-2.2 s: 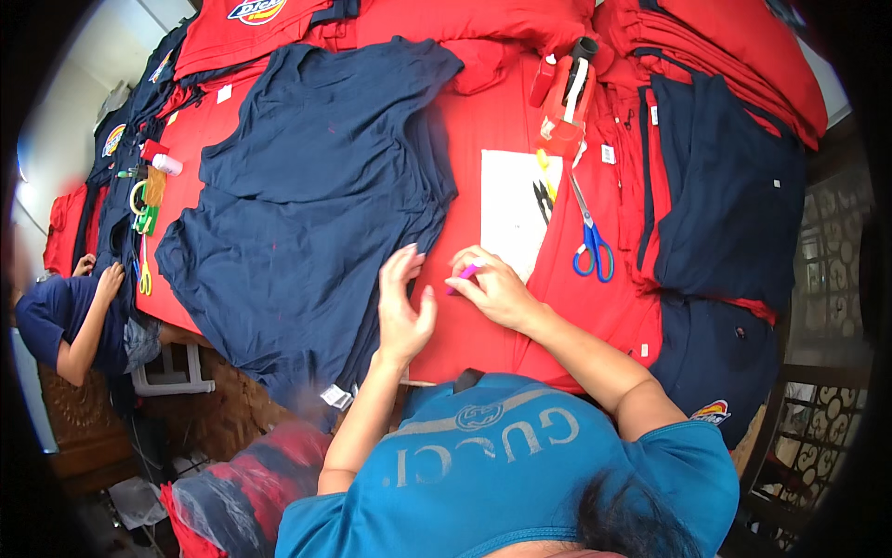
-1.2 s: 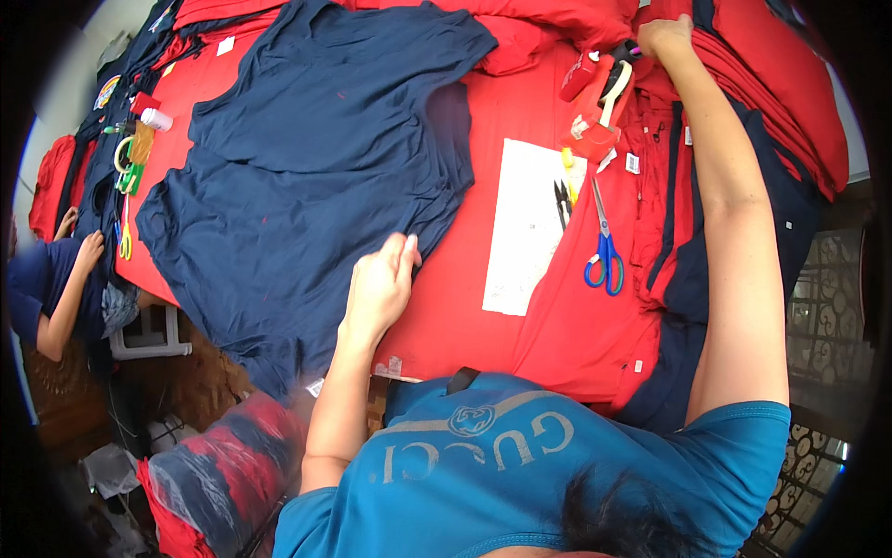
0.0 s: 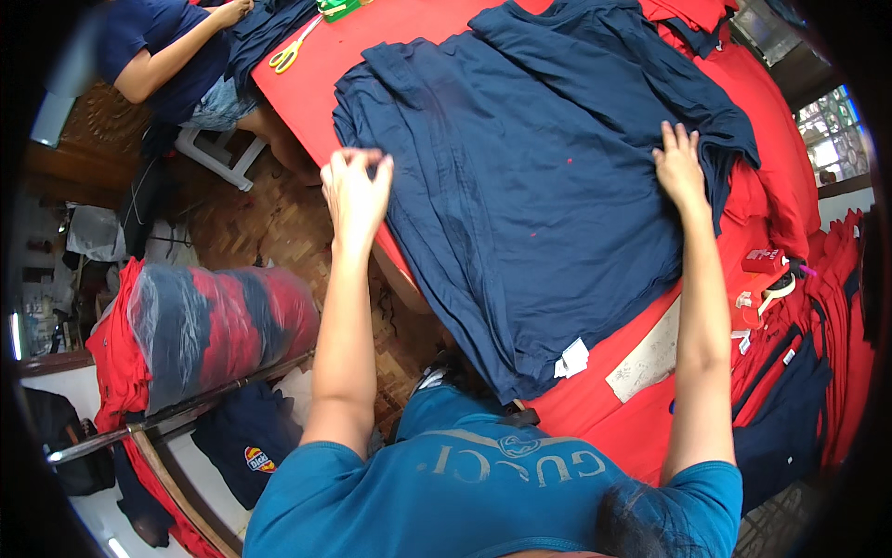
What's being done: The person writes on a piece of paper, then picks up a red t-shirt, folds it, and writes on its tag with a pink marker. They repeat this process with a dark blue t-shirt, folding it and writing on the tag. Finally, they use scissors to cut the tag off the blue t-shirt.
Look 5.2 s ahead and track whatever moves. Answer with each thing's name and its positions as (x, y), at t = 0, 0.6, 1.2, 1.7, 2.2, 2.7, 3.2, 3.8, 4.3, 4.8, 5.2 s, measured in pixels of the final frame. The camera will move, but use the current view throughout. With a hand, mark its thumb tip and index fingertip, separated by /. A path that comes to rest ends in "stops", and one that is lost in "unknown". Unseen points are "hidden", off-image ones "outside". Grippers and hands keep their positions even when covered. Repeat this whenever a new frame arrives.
blue-handled scissors: (700, 378) (700, 378) (700, 378) (699, 373) (699, 373) (699, 374) (697, 378) (544, 371) (544, 376) (539, 368) (537, 371)
navy t-shirt: (544, 195) (524, 182) (534, 208) (551, 192) (562, 179) (556, 206) (559, 195) (553, 215) (553, 211) (553, 217) (555, 219)
left hand: (393, 161)/(372, 150) (328, 117)/(324, 93) (470, 274)/(435, 279) (465, 309)/(436, 322) (521, 354)/(513, 339) (509, 350)/(507, 340) (505, 305)/(515, 296) (497, 329)/(498, 319) (493, 321)/(501, 304) (504, 337)/(510, 310) (499, 342)/(505, 313)
right hand: (651, 149)/(659, 121) (455, 475)/(415, 451) (539, 411)/(526, 395) (682, 387)/(702, 376) (724, 237)/(721, 226) (731, 265)/(737, 257) (689, 388)/(699, 380) (547, 410)/(563, 374) (547, 409)/(565, 378) (547, 402)/(556, 369) (544, 407)/(550, 372)

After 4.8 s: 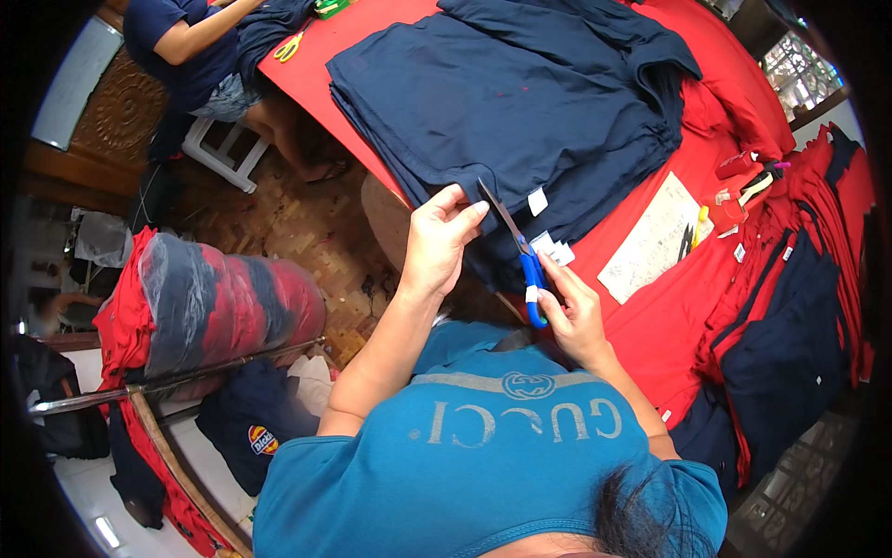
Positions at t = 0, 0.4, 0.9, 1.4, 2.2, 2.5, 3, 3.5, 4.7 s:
blue-handled scissors: (525, 251) (524, 254) (524, 255) (521, 253) (515, 240) (509, 233) (503, 215) (491, 195) (483, 133)
navy t-shirt: (513, 105) (515, 107) (517, 106) (520, 104) (522, 102) (522, 101) (517, 96) (510, 84) (495, 87)
left hand: (484, 204)/(488, 184) (480, 211)/(483, 187) (483, 209)/(486, 187) (488, 217)/(486, 184) (478, 198)/(477, 174) (479, 202)/(480, 177) (474, 189)/(477, 166) (459, 170)/(458, 137) (430, 142)/(430, 125)
right hand: (539, 292)/(542, 252) (538, 296)/(538, 256) (538, 297)/(535, 259) (538, 296)/(535, 255) (531, 279)/(523, 247) (526, 273)/(520, 236) (521, 257)/(518, 219) (509, 235)/(507, 200) (484, 179)/(494, 138)

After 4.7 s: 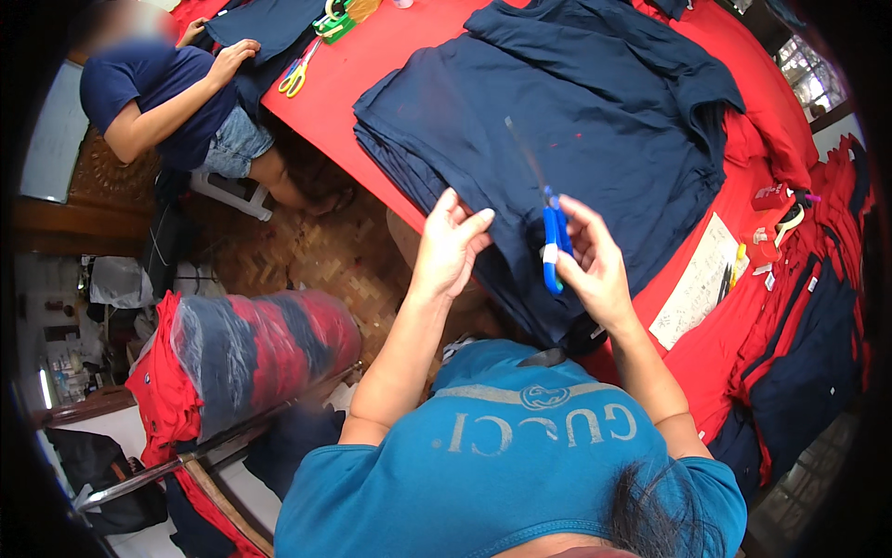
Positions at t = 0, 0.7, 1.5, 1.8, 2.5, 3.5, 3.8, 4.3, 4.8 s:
blue-handled scissors: (549, 205) (520, 210) (581, 280) (531, 284) (653, 284) (586, 335) (584, 335) (579, 331) (572, 316)
navy t-shirt: (564, 156) (562, 157) (633, 145) stops
navy t-shirt: hidden hidden hidden hidden (520, 231) (535, 213) (534, 215) (538, 221) (537, 207)
left hand: (491, 213)/(486, 190) (373, 112)/(394, 101) (491, 307)/(492, 301) (450, 325)/(441, 312) (525, 296)/(513, 315) (551, 299)/(556, 278) (553, 304)/(557, 279) (554, 311)/(555, 279) (543, 288)/(542, 261)
right hand: (552, 257)/(558, 206) (532, 251)/(529, 208) (590, 320)/(586, 267) (561, 303)/(543, 262) (650, 306)/(658, 269) (591, 375)/(606, 337) (591, 376)/(596, 336) (592, 369)/(582, 335) (586, 353)/(577, 321)

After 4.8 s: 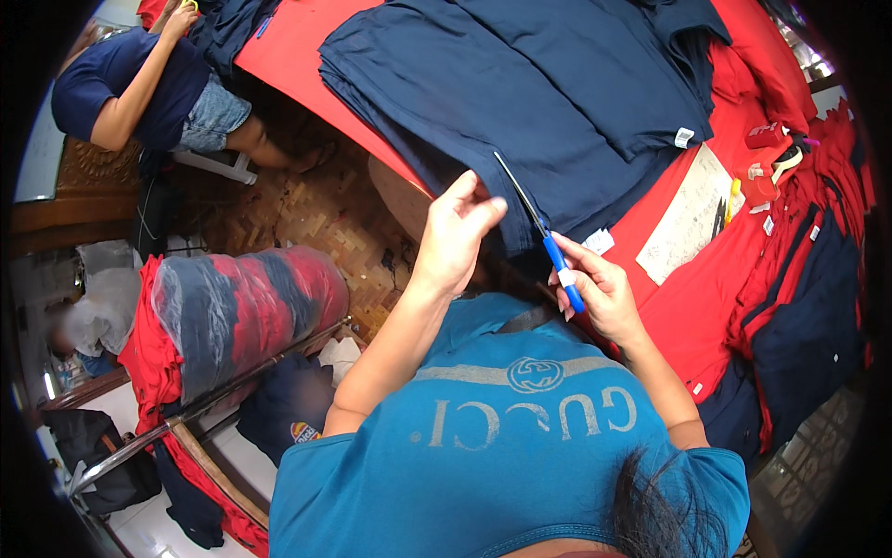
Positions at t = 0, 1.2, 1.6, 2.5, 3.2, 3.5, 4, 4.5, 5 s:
blue-handled scissors: (546, 239) (511, 188) (517, 181) (493, 161) (488, 147) (494, 134) (488, 118) (458, 127) (448, 116)
navy t-shirt: (495, 114) (490, 100) (481, 86) (483, 86) (484, 80) (491, 90) (499, 92) (487, 87) (482, 83)
left hand: (507, 200)/(505, 173) (471, 160)/(470, 134) (460, 129)/(457, 139) (450, 131)/(450, 104) (448, 122)/(445, 91) (447, 128)/(442, 97) (430, 113)/(441, 107) (401, 98)/(406, 80) (403, 96)/(407, 81)
right hand: (563, 279)/(553, 245) (531, 229)/(524, 186) (542, 220)/(528, 185) (516, 202)/(509, 158) (510, 184)/(500, 149) (517, 172)/(504, 137) (492, 157)/(497, 118) (478, 164)/(479, 124) (466, 151)/(465, 113)

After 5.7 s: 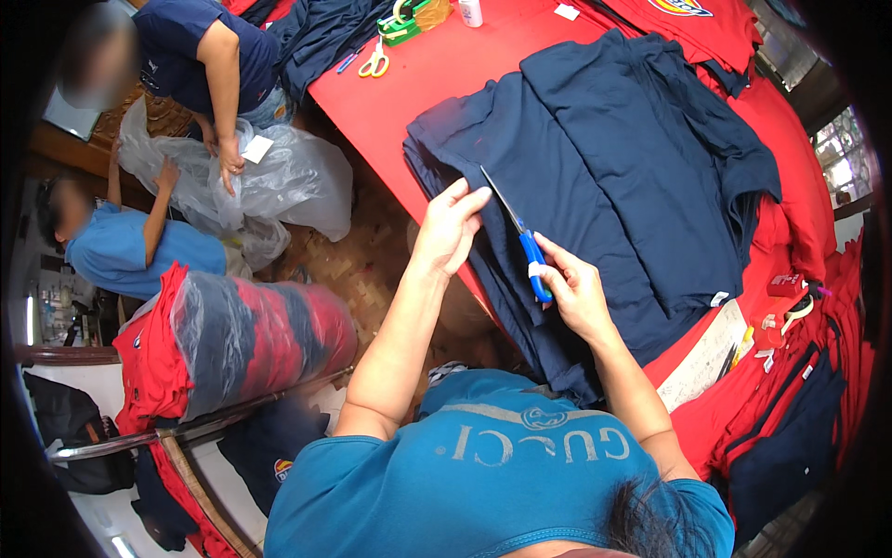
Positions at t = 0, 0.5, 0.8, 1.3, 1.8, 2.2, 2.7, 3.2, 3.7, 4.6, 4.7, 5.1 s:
blue-handled scissors: (525, 236) (528, 227) (523, 221) (522, 205) (520, 196) (519, 197) (528, 188) (662, 296) (617, 319) (526, 365) (511, 358) (807, 216)
navy t-shirt: (662, 165) (662, 165) (662, 165) (662, 165) (662, 165) (662, 165) (662, 165) (662, 165) (662, 165) (662, 165) (662, 165) (682, 170)
navy t-shirt: (557, 202) (559, 198) (561, 194) (565, 188) (563, 184) (559, 181) (567, 191) (553, 229) (553, 229) (553, 229) (553, 229) (660, 198)
strip of navy fabric: hidden hidden hidden hidden hidden hidden (446, 137) hidden hidden (418, 433) (385, 404) hidden
left hand: (487, 198)/(489, 172) (494, 194)/(497, 170) (498, 195)/(498, 161) (495, 173)/(496, 151) (489, 164)/(492, 139) (473, 153)/(470, 142) (432, 147)/(421, 128) (197, 332)/(177, 320) (181, 322)/(165, 319) (473, 390)/(480, 388) (407, 422)/(407, 400) (480, 352)/(476, 344)
right hand: (540, 270)/(538, 243) (542, 266)/(539, 239) (537, 258)/(536, 226) (535, 245)/(536, 209) (534, 236)/(534, 202) (531, 240)/(536, 197) (544, 228)/(536, 193) (659, 333)/(666, 299) (612, 368)/(628, 323) (556, 378)/(537, 354) (545, 373)/(519, 350) (788, 210)/(797, 206)

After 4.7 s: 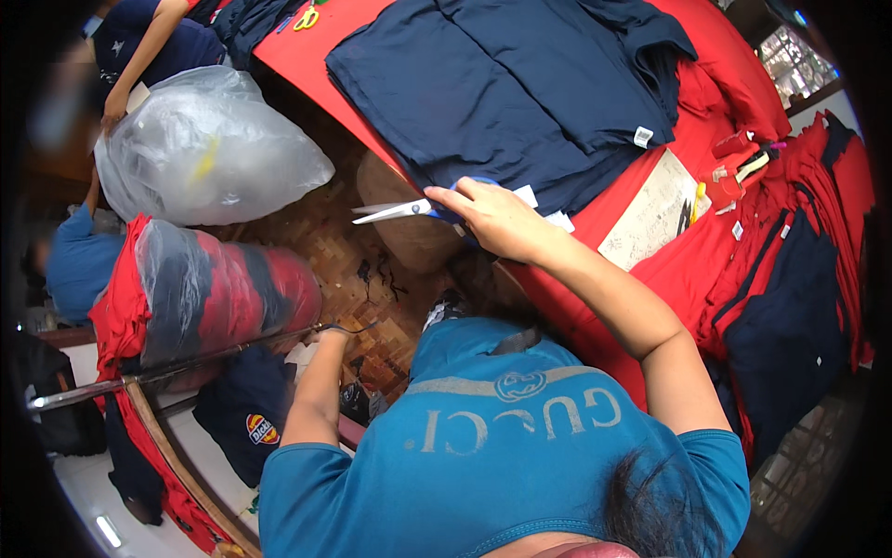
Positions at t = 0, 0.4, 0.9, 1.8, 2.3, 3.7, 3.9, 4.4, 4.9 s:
blue-handled scissors: (428, 206) (734, 73) (608, 207) (535, 267) (528, 263) (522, 253) (519, 246) (513, 234) (502, 211)
navy t-shirt: (571, 63) (601, 60) (614, 80) stops
navy t-shirt: (467, 100) (579, 82) (586, 106) stops
navy t-shirt: hidden (493, 135) (476, 139) (477, 119) (482, 114) stops
left hand: (362, 345)/(361, 325) (411, 231)/(409, 228) (472, 218)/(466, 234) (492, 225)/(496, 198) (486, 218)/(492, 194) (489, 213)/(492, 182) (496, 225)/(495, 181) (485, 203)/(494, 177) (475, 193)/(474, 154)
right hand: (469, 226)/(432, 193) (710, 68)/(723, 67) (605, 249)/(611, 209) (541, 314)/(554, 265) (531, 309)/(547, 259) (532, 297)/(532, 253) (529, 288)/(531, 241) (525, 278)/(524, 234) (516, 255)/(514, 214)

